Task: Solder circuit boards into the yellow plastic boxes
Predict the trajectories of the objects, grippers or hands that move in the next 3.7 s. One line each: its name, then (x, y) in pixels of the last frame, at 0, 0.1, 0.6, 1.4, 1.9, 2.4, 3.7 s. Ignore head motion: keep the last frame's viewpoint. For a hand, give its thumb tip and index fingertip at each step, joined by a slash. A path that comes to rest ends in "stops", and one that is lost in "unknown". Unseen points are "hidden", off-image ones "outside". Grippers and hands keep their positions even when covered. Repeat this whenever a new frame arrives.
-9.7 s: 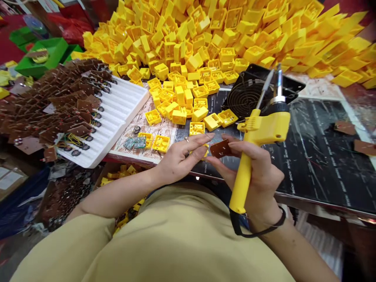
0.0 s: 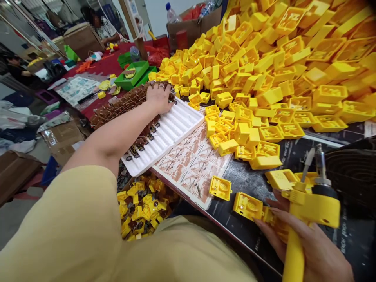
yellow soldering gun: (308, 213) (309, 212) (311, 213) (309, 207) (348, 220) (346, 255) hidden
circuit board with wired speaker: hidden hidden (169, 61) (168, 89) (211, 179) (273, 225) (247, 197)
left hand: (176, 104)/(172, 85) (173, 100)/(168, 84) (168, 62)/(169, 62) (167, 91)/(166, 92) (237, 167)/(232, 168) (276, 231)/(258, 223) (244, 205)/(235, 204)
right hand: (261, 217)/(271, 207) (261, 218)/(271, 206) (266, 212)/(276, 201) (264, 212)/(274, 203) (289, 222)/(299, 213) (303, 225)/(306, 221) unknown

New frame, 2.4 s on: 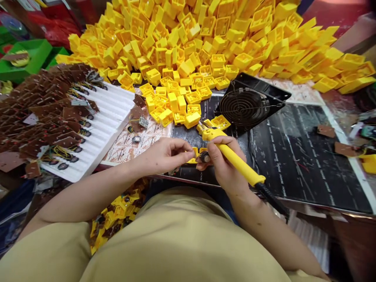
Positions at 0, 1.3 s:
yellow soldering gun: (226, 150) outside
circuit board with wired speaker: (197, 156) (184, 149)
left hand: (198, 159)/(192, 161) (183, 155)/(180, 159)
right hand: (207, 145)/(211, 144) (350, 140)/(373, 131)

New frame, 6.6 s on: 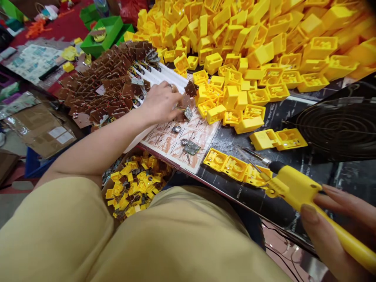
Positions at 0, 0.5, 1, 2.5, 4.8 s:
yellow soldering gun: hidden hidden (357, 182) outside (301, 217)
circuit board with wired speaker: (190, 146) (190, 146) (190, 146) (258, 163) hidden
circuit board with wired speaker: (184, 108) (182, 30) outside hidden hidden
left hand: (179, 111)/(180, 110) (165, 31)/(168, 35) (228, 2)/(205, 12) (290, 167)/(281, 139) (223, 163)/(218, 165)

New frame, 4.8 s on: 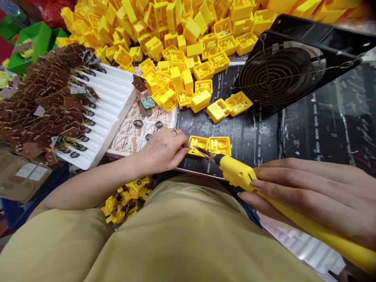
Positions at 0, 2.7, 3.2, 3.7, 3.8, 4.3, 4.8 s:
yellow soldering gun: (241, 174) (275, 155) (260, 140) (249, 130) (244, 130) (241, 128) (245, 129)
yellow plastic box: (220, 146) (220, 146) (220, 146) (217, 147) (212, 146) stops
left hand: (185, 147)/(184, 150) (186, 139)/(186, 140) (189, 161)/(195, 143) (134, 156)/(140, 144) (150, 126)/(150, 110) (183, 137)/(203, 135) (160, 119)/(166, 117)
right hand: (246, 188)/(250, 190) (270, 183)/(293, 149) unknown

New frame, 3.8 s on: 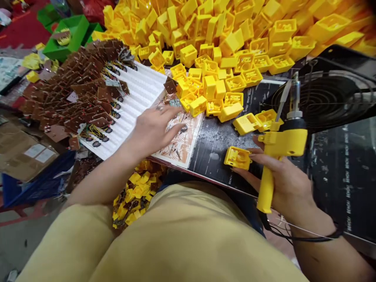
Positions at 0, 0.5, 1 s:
left hand: (180, 127)/(179, 112) (211, 143)/(231, 144) (189, 123)/(193, 121)

